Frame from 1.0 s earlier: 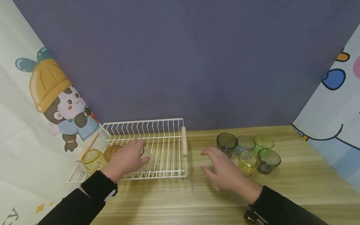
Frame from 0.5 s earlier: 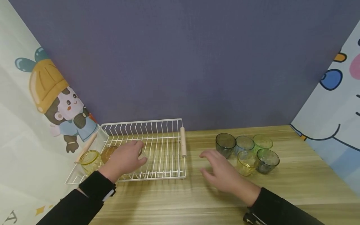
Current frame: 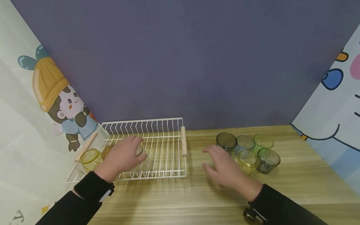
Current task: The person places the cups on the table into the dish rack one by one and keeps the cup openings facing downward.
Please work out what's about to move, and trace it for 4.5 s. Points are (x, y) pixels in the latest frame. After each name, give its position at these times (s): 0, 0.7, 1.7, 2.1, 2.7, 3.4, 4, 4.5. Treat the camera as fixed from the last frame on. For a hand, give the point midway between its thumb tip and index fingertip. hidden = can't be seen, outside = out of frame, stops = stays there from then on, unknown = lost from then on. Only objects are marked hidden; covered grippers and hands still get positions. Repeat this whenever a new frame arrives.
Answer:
tall smoky gray glass: (226, 144) hidden hidden (220, 146) (219, 144) (219, 142) (217, 147) (208, 154)
left hand: (144, 148) (144, 151) (146, 152) (148, 151) (158, 156) (165, 158) (168, 159) (176, 164)
right hand: (205, 158) (214, 136) unknown

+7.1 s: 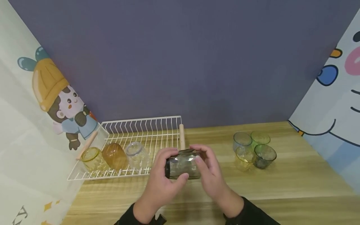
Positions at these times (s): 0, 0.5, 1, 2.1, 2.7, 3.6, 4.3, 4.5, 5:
tall smoky gray glass: (184, 165) (169, 152) (167, 144) (166, 151) (165, 154) (163, 154) (160, 153) stops
left hand: (184, 165) (169, 152) (167, 143) (169, 149) (167, 152) (166, 144) (168, 147) (170, 147) (166, 147)
right hand: (197, 154) (206, 151) (214, 156) (232, 151) (236, 147) (237, 150) (236, 154) (234, 156) (233, 159)

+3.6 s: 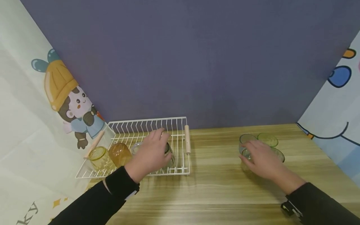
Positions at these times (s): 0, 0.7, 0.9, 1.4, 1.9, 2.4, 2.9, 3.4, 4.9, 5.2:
small pale yellow glass: (246, 160) (246, 160) (246, 160) (245, 161) (244, 160) (238, 159) (230, 154) (219, 154) (196, 174) (196, 174)
left hand: (171, 144) (173, 148) (175, 148) (172, 147) (164, 145) (166, 149) (172, 151) (176, 156) (208, 176) (207, 176)
right hand: (243, 152) (242, 156) (240, 158) (239, 162) (238, 161) (234, 153) (229, 149) (218, 149) (206, 163) (206, 163)

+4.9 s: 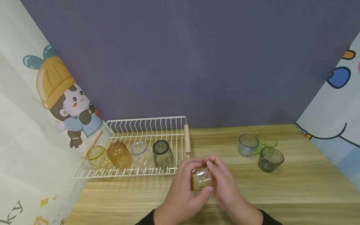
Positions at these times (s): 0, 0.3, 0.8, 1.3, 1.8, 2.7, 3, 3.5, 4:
small pale yellow glass: (201, 178) (202, 178) (200, 177) (174, 160) (147, 152) (115, 123) (117, 127) (114, 130) (115, 129)
left hand: (209, 177) (208, 177) (204, 175) (177, 159) (151, 151) (116, 122) (119, 126) (115, 128) (119, 127)
right hand: (206, 163) (206, 163) (208, 160) (205, 163) (204, 171) (229, 152) (234, 139) (240, 136) (240, 136)

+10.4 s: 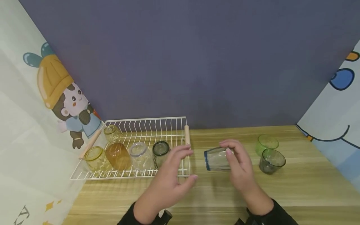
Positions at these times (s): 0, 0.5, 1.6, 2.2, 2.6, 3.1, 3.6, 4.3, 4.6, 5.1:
pale blue glass: (218, 159) (215, 165) (206, 171) (199, 166) (195, 165) (161, 148) (140, 127) (139, 126) (138, 129) (134, 128)
left hand: (197, 165) (204, 167) (209, 171) (201, 166) (197, 166) (161, 148) (139, 123) (141, 124) (139, 126) (135, 123)
right hand: (228, 149) (226, 154) (220, 160) (218, 158) (223, 163) (223, 166) (222, 167) (263, 161) (275, 160) (273, 159)

